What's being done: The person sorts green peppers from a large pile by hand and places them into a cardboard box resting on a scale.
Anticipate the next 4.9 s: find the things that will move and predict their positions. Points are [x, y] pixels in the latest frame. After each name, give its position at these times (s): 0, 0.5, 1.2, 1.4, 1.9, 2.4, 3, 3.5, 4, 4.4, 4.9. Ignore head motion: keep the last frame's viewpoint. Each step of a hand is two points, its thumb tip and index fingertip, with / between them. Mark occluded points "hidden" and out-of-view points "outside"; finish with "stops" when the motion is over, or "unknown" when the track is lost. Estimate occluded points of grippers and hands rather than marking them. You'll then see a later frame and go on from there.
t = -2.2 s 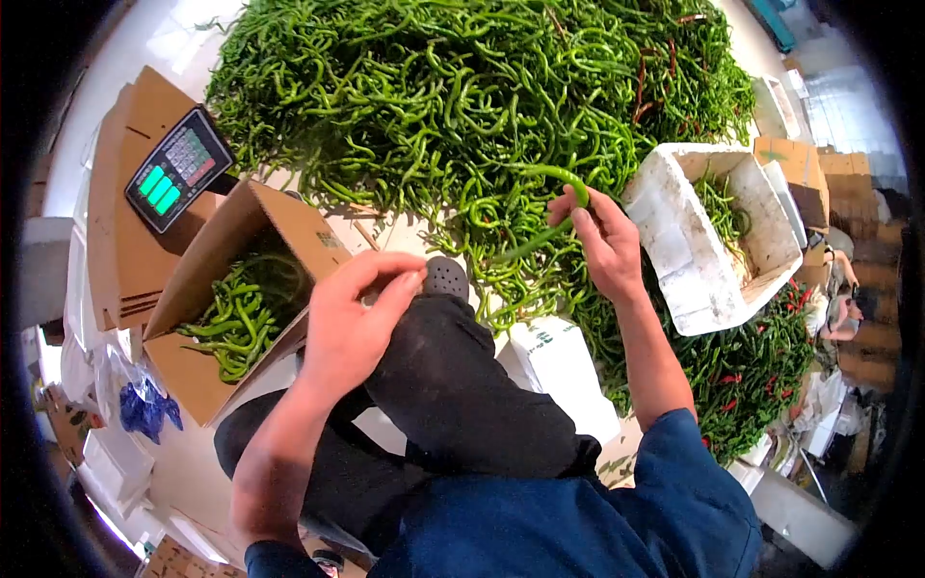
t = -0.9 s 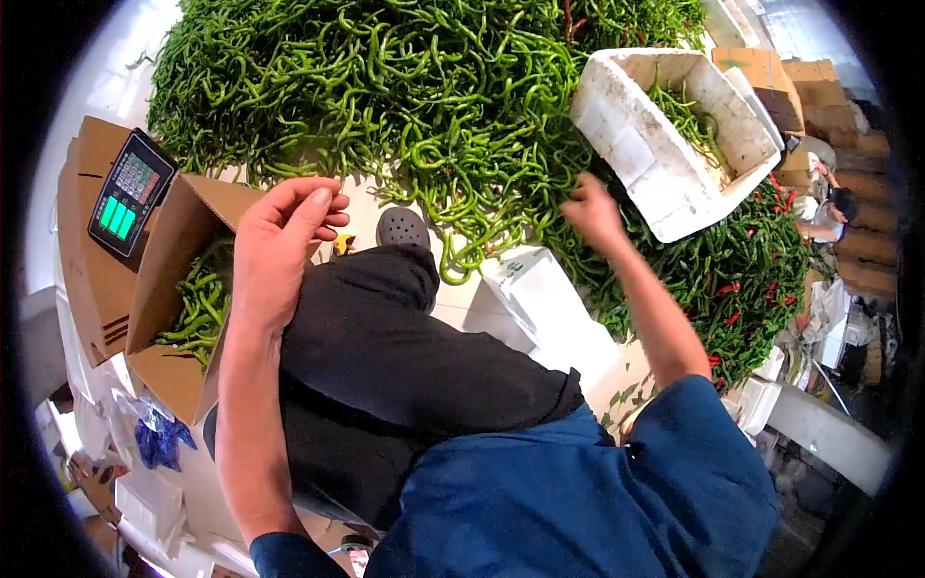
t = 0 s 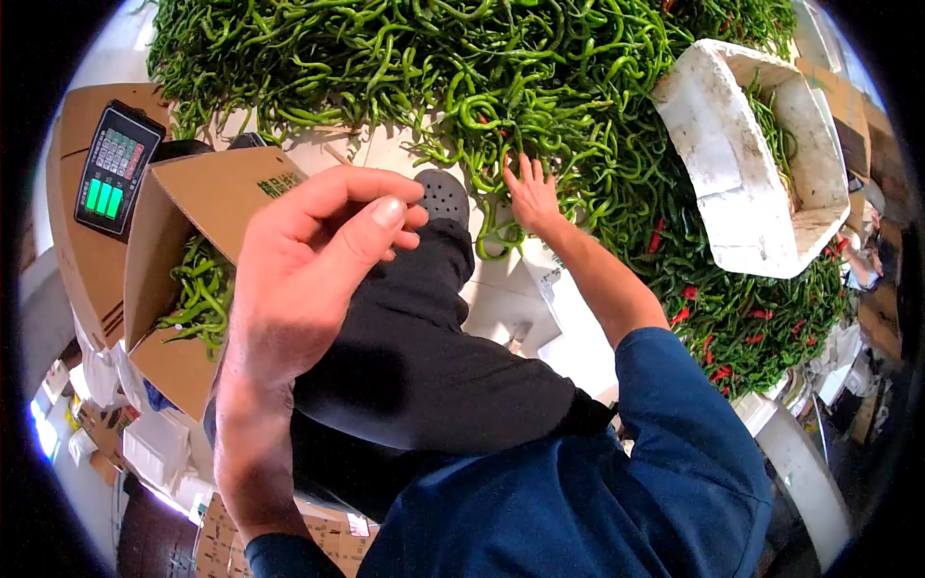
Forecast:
bunch of curly green peppers: [502, 224] [502, 224] [502, 208] [504, 212] [511, 200] [517, 222] [552, 222] [600, 123] [176, 92] [103, 191] [101, 220]
curved light green pepper: hidden hidden hidden hidden hidden hidden hidden [566, 51] [104, 159] [74, 305] [123, 343]
left hand: [388, 203]/[413, 194] [383, 207]/[411, 197] [374, 216]/[403, 204] [375, 219]/[405, 207] [381, 226]/[404, 210] [381, 241]/[402, 222] [399, 270]/[421, 241] [342, 333]/[321, 244] [61, 435]/[53, 408] [80, 460]/[73, 451] [106, 454]/[98, 441]
right hand: [520, 195]/[509, 162] [513, 213]/[513, 166] [495, 240]/[509, 193] [488, 255]/[504, 197] [499, 224]/[515, 190] [503, 218]/[515, 204] [565, 223]/[564, 197] [608, 296]/[566, 192] unknown

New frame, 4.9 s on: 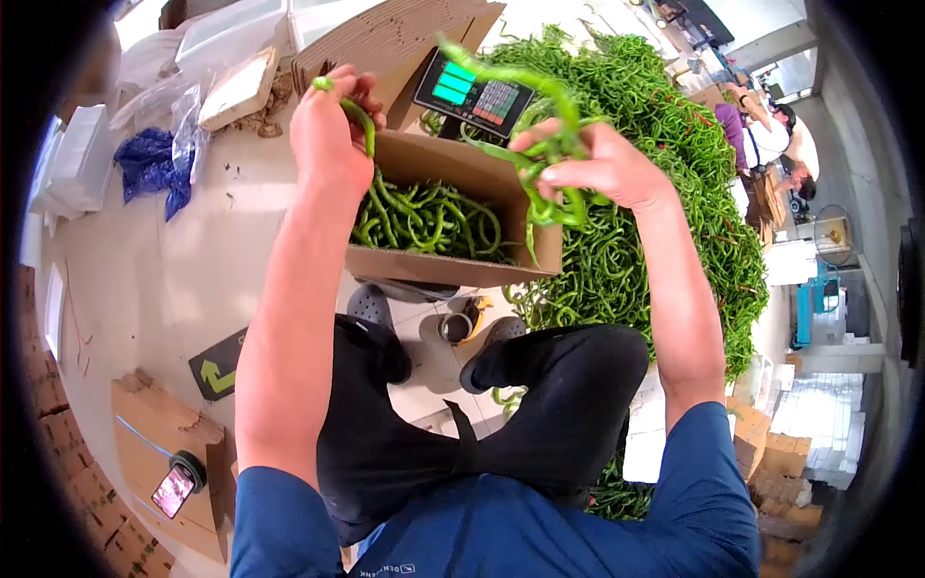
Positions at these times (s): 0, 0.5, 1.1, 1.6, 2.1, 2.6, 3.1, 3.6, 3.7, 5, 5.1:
bunch of curly green peppers: [549, 144] [461, 222] [461, 222] [461, 222] hidden hidden hidden hidden hidden hidden hidden
curved light green pepper: [360, 118] [440, 161] [356, 209] stops
bunch of long green peppers: hidden hidden hidden hidden [520, 376] [550, 400] [539, 402] stops
left hand: [346, 79]/[352, 69] [483, 82]/[492, 93] [656, 259]/[656, 243] [624, 332]/[620, 322] [611, 295]/[608, 293] [629, 307]/[623, 307] stops
right hand: [547, 176]/[518, 150] [557, 184]/[543, 159] [639, 263]/[625, 260] [689, 419]/[685, 415] [507, 383]/[509, 388] [564, 408]/[562, 403] [547, 398]/[560, 399] [536, 396]/[566, 397] [536, 398]/[564, 396] [550, 398]/[563, 402] [550, 396]/[559, 403]

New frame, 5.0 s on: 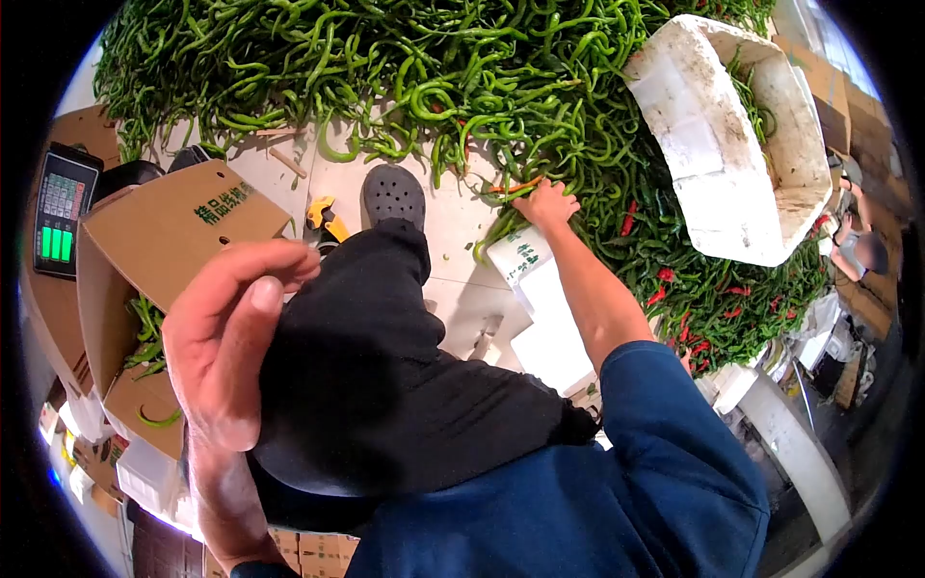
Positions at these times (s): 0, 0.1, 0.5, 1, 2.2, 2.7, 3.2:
bunch of long green peppers: [513, 217] [511, 218] [501, 204] [494, 217] [740, 169] hidden [118, 458]
left hand: [262, 277]/[294, 251] [268, 275]/[298, 251] [273, 272]/[304, 244] [255, 295]/[284, 264] [226, 386]/[239, 353] [276, 497]/[261, 473] [272, 502]/[232, 479]
right hand: [519, 202]/[546, 186] [518, 197]/[543, 189] [516, 193]/[532, 192] [500, 195]/[512, 187] [814, 207]/[773, 122] unknown

